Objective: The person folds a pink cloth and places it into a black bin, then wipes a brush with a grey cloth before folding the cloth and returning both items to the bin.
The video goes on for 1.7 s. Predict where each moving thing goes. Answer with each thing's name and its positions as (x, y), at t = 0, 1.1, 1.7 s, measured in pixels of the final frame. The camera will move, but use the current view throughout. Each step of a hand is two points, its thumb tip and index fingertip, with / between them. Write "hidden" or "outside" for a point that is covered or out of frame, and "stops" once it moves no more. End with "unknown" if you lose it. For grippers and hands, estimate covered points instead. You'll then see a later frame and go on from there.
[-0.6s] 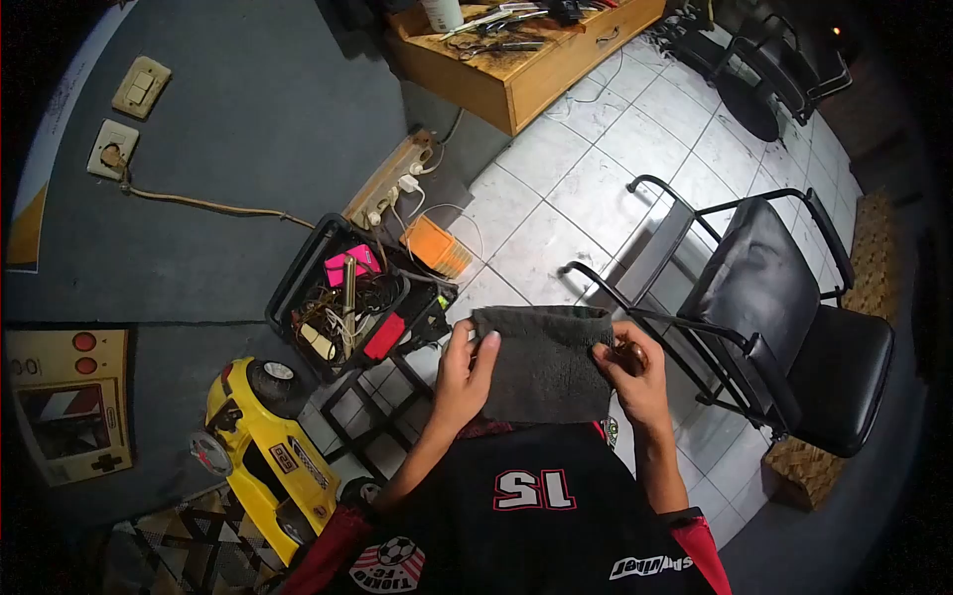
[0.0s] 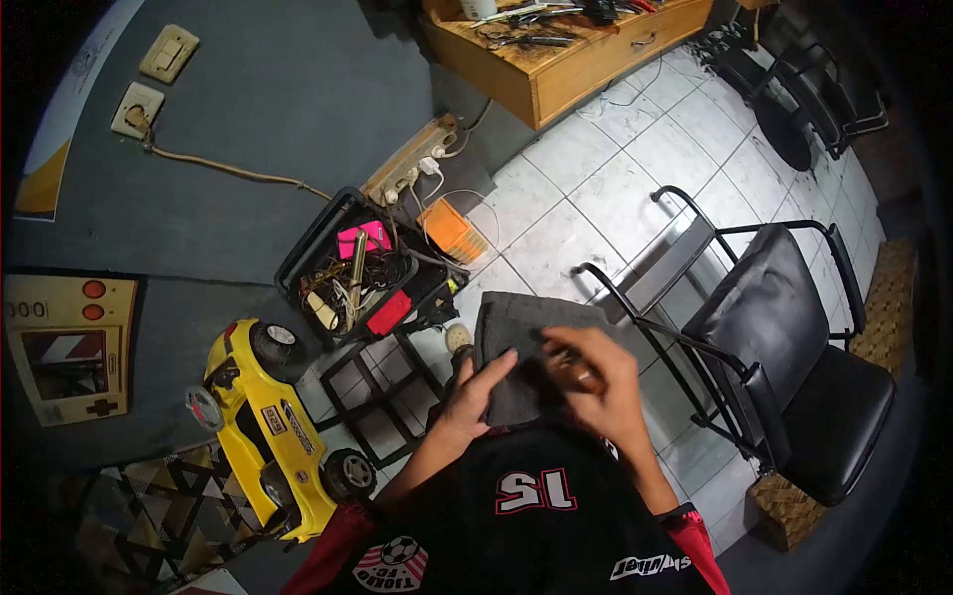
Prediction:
dark grey cloth: (524, 351) (510, 331) (450, 316)
brush with brown wooden handle: (573, 372) (534, 349) (470, 335)
left hand: (506, 354)/(520, 338) (486, 318)/(501, 316) (435, 337)/(445, 339)
right hand: (548, 374)/(551, 333) (515, 360)/(526, 334) (465, 301)/(470, 310)

